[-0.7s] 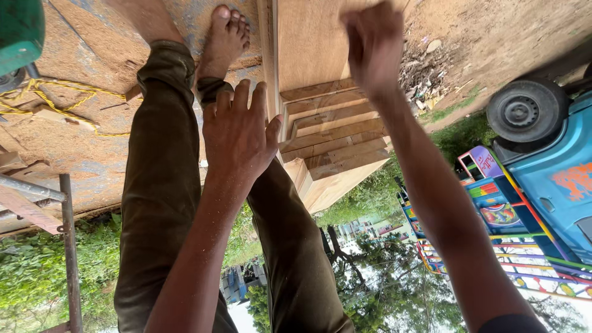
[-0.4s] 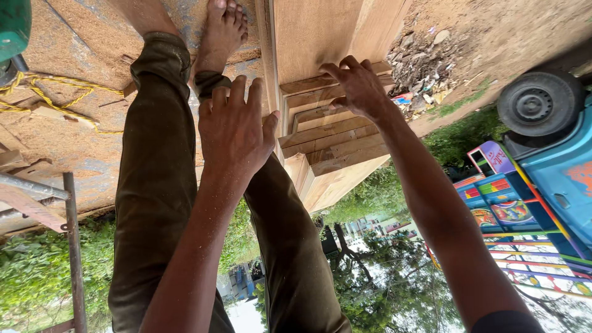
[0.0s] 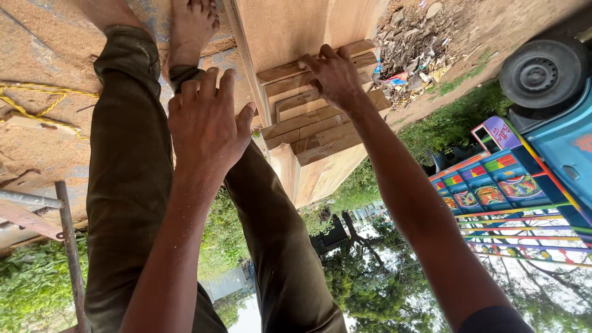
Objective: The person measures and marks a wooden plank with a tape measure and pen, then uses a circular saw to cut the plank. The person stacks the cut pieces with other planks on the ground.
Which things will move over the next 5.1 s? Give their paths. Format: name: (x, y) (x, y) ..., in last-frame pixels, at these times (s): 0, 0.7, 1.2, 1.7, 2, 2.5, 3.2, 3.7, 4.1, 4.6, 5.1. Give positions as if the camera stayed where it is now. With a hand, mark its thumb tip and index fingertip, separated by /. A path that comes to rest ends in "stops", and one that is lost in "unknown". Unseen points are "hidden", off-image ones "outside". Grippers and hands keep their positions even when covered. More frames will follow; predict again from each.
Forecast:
left hand: (250, 111)/(226, 73) (249, 108)/(226, 70) (252, 111)/(225, 75) (245, 114)/(216, 78) (218, 97)/(187, 67) (188, 216)/(160, 201) outside outside outside outside outside
right hand: (309, 83)/(303, 64) (337, 154)/(328, 131) (323, 126)/(319, 109) (256, 241)/(255, 219) (248, 213)/(246, 197) (222, 125)/(233, 102) (190, 208)/(181, 188) (126, 299)/(133, 270) (173, 300)/(174, 281) (192, 266)/(196, 250) outside

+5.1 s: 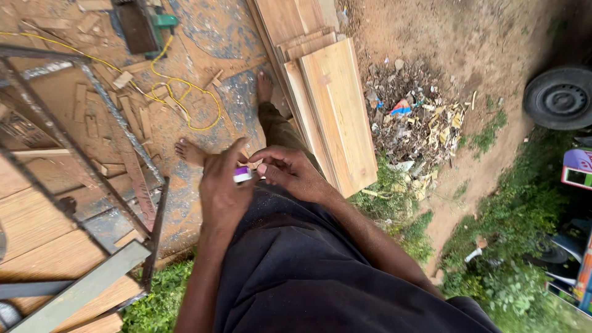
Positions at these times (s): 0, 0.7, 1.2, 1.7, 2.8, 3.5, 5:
purple tape measure: (242, 174) (267, 43) (266, 65) (265, 72) (266, 80) (266, 78) outside
left hand: (252, 172)/(243, 142) (268, 73)/(262, 78) (265, 78)/(265, 76) (269, 88)/(268, 87) (270, 94)/(266, 93) (268, 94)/(266, 92) (41, 83)/(47, 82)
right hand: (262, 170)/(256, 164) (377, 30)/(371, 33) (370, 66)/(369, 65) (364, 58)/(365, 58) (366, 61)/(368, 64) (365, 61)/(365, 62) outside

